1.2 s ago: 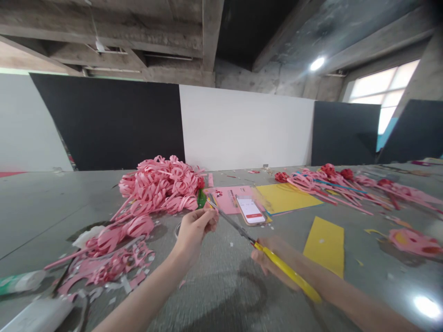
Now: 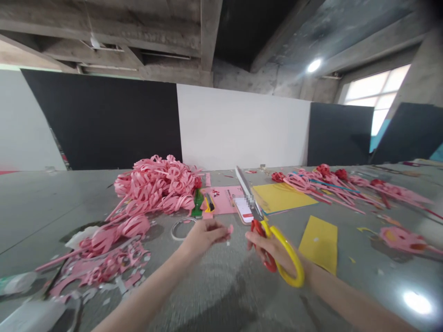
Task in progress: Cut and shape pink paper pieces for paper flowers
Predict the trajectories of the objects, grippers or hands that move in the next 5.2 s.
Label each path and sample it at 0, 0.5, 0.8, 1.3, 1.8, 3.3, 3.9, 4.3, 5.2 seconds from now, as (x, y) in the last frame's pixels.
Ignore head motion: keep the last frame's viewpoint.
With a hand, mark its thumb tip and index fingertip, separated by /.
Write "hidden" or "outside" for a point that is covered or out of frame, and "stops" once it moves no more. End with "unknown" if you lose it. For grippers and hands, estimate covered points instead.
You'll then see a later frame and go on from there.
yellow and red scissors: hidden (269, 227) (269, 230) (268, 234) (268, 237) (255, 240) stops
small pink paper piece: (230, 230) (245, 243) (245, 243) (245, 242) (238, 241) (212, 212) (214, 213) stops
left hand: (231, 228)/(230, 232) (230, 237)/(232, 243) unknown

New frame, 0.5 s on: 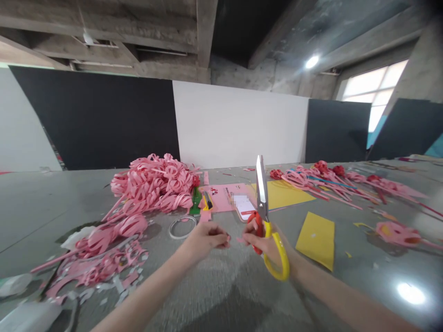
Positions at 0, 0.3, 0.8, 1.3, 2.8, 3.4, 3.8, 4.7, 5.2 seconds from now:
yellow and red scissors: (266, 224) (266, 227) (265, 231) (265, 234) (252, 238) stops
small pink paper piece: (242, 241) (242, 240) (242, 240) (235, 239) (208, 210) stops

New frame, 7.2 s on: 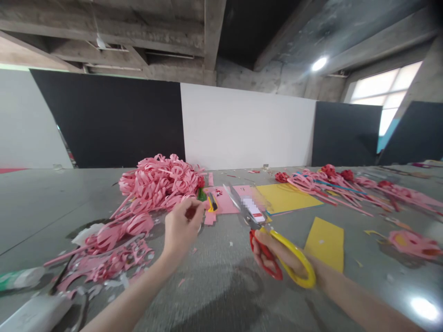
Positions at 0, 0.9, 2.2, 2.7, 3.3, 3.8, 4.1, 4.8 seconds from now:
yellow and red scissors: hidden (270, 232) (267, 230) (260, 241) stops
small pink paper piece: (206, 204) (248, 243) (216, 212) stops
left hand: (203, 207)/(204, 213) (241, 244)/(240, 241) (217, 212)/(216, 222) stops

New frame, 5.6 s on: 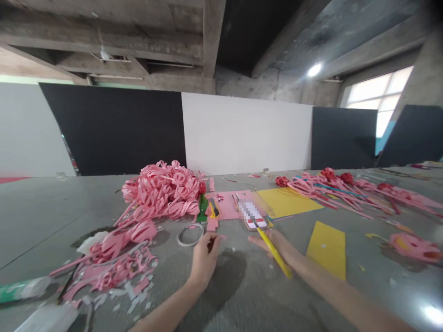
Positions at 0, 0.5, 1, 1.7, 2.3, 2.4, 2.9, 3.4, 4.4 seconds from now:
yellow and red scissors: (262, 233) (228, 218) (229, 222) stops
small pink paper piece: (220, 237) (213, 234) (218, 236) (232, 242) (234, 238) (235, 237) (232, 241) stops
left hand: (221, 234)/(222, 240) (217, 234)/(219, 238) (221, 236)/(222, 241) (230, 243)/(229, 247) (228, 243)/(227, 248) (222, 238)/(223, 241) (156, 220)/(155, 228) (225, 239)/(227, 240) (228, 239)/(226, 250)
right hand: (253, 240)/(262, 244) (221, 217)/(223, 217) (226, 229)/(223, 231) (231, 241)/(230, 247) (234, 236)/(234, 242) (234, 235)/(235, 241) (231, 239)/(232, 245) stops

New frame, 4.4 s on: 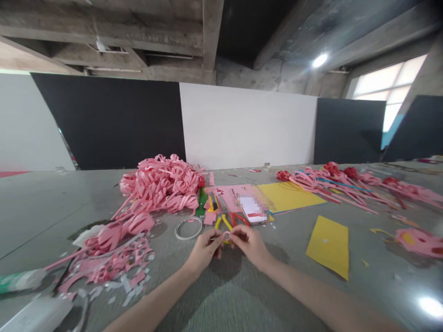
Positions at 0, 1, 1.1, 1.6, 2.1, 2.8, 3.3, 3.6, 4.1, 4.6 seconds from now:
thin pink paper ring: hidden (225, 242) (225, 243) (226, 244) (225, 244) (204, 237) (205, 238) (205, 238) (203, 235) hidden
left hand: (226, 234)/(224, 244) (226, 233)/(225, 241) (225, 234)/(224, 242) (228, 236)/(225, 246) (226, 235)/(225, 245) (201, 232)/(202, 236) (191, 232)/(192, 229) (208, 239)/(200, 227) (203, 232)/(201, 231) (196, 233)/(200, 228)
right hand: (230, 235)/(230, 237) (228, 241)/(228, 234) (228, 242)/(228, 234) (226, 245)/(231, 234) (227, 243)/(234, 235) (231, 236)/(233, 234) (230, 238)/(232, 235) stops

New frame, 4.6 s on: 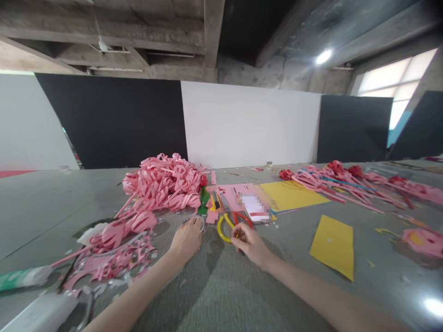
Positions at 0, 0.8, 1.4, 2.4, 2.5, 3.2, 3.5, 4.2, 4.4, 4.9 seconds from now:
small pink paper disc: hidden hidden hidden hidden hidden (190, 215) (226, 228) (229, 239) stops
left hand: (198, 232)/(202, 227) (187, 220)/(195, 217) (190, 223)/(197, 222) (191, 227)/(196, 225) (191, 226)/(195, 224) (191, 215)/(192, 216) (227, 226)/(227, 230) (227, 241)/(231, 239) (228, 241)/(232, 239) (230, 238)/(231, 238)

